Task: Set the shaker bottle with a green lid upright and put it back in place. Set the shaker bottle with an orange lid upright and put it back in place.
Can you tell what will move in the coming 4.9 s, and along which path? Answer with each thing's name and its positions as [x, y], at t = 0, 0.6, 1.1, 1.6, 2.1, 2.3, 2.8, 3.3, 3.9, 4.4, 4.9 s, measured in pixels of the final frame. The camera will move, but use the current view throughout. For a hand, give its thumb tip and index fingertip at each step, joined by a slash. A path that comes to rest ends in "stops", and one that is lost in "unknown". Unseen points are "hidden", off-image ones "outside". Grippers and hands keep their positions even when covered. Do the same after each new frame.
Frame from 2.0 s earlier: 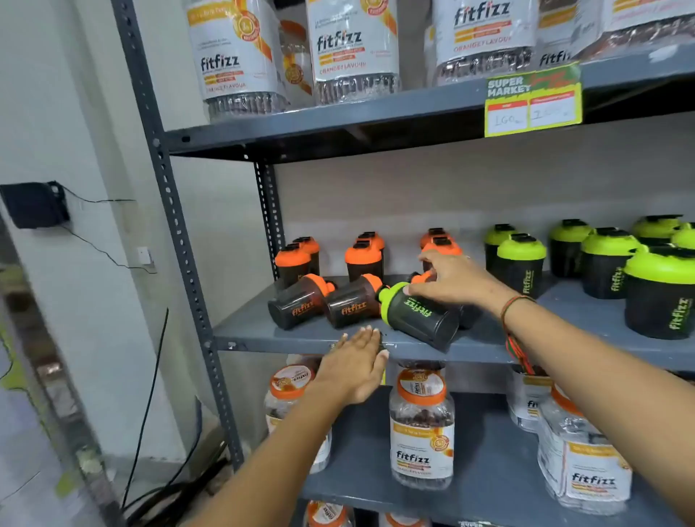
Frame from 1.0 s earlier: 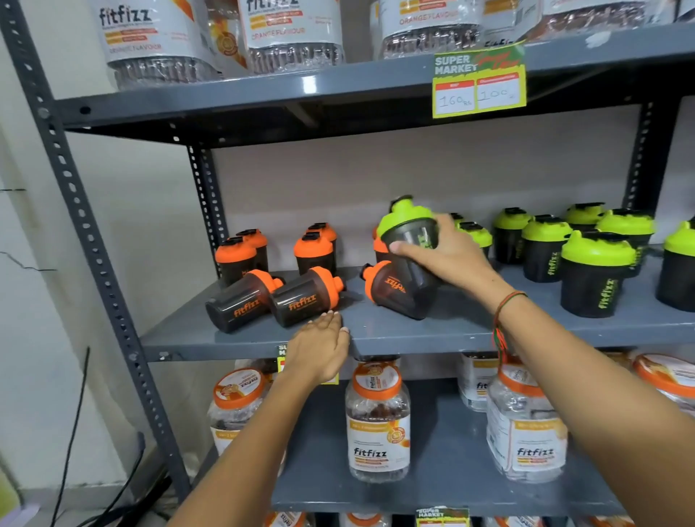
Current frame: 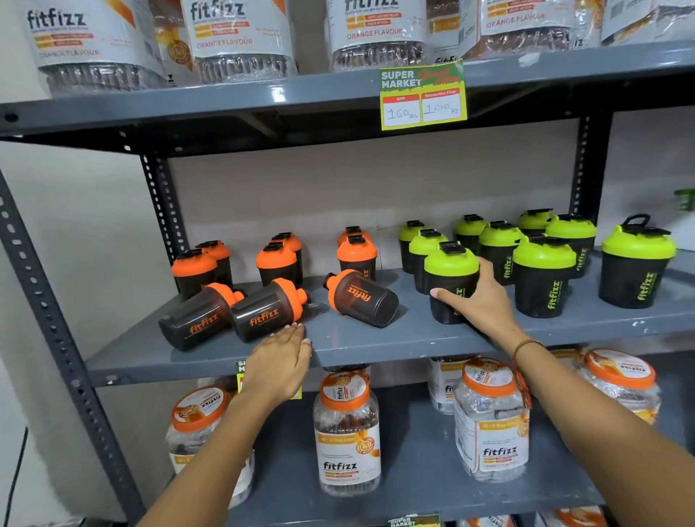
dark shaker bottle with orange lid: [362, 298] [362, 298] [358, 290] [366, 283] [359, 292] stops
dark shaker bottle with orange lid: [267, 310] [267, 310] [267, 310] [267, 310] [267, 310] [267, 310] [267, 310] [244, 315] [214, 302] [181, 315] [103, 314]
left hand: [304, 340]/[300, 324] [305, 339]/[300, 323] [305, 339]/[300, 322] [305, 339]/[300, 322] [304, 339]/[299, 324] [304, 341]/[299, 326] [163, 370]/[173, 356] [163, 341]/[165, 333] [163, 341]/[165, 326] stops
right hand: [433, 290]/[469, 259] [351, 266]/[365, 254] [335, 290]/[364, 282] [346, 291]/[378, 258] [341, 304]/[367, 268] [342, 293]/[374, 262] [264, 288]/[265, 254] [282, 329]/[254, 286] [276, 292]/[251, 286] [259, 299]/[233, 294] [218, 328]/[186, 295]

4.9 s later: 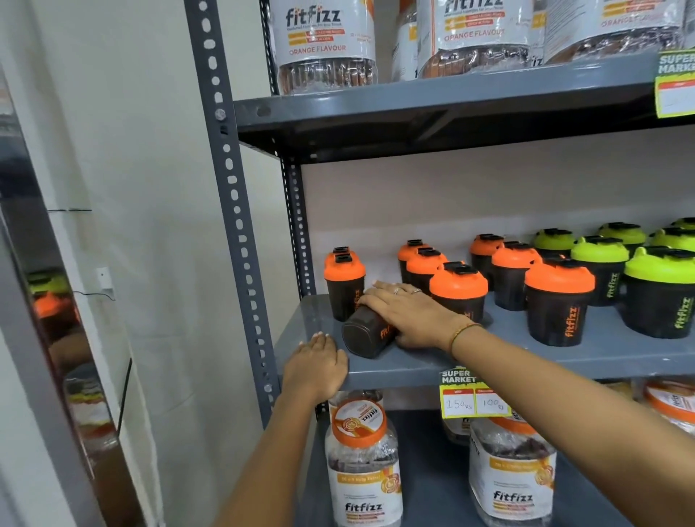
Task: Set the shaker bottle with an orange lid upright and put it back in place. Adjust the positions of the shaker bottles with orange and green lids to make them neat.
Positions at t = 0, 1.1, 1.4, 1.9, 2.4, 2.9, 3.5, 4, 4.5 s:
dark shaker bottle with orange lid: [458, 294] [458, 294] [461, 305] [458, 308] [453, 309] [451, 308] [446, 309] stops
dark shaker bottle with orange lid: [372, 326] [362, 311] [360, 308] [350, 315] stops
left hand: [341, 347]/[329, 332] [355, 348]/[341, 347] [397, 339]/[344, 316] [373, 346]/[343, 326] [369, 349]/[347, 328] [370, 318]/[317, 292] [601, 346]/[544, 302] [608, 330]/[558, 314] [615, 329]/[561, 313]
right hand: [398, 335]/[361, 299] [422, 293]/[408, 239] [444, 326]/[494, 277] [450, 340]/[462, 306] [447, 338]/[459, 306] [454, 333]/[471, 288] [658, 294]/outside [661, 325]/[661, 284] [669, 327]/[663, 284]

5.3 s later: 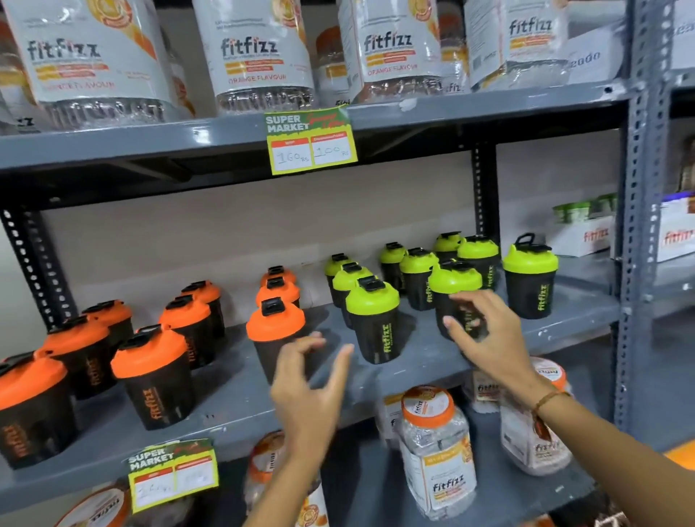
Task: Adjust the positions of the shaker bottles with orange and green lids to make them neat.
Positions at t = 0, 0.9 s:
left hand: [347, 350]/[323, 343] [497, 318]/[448, 311]
right hand: [447, 317]/[451, 295] [523, 307]/[525, 275]

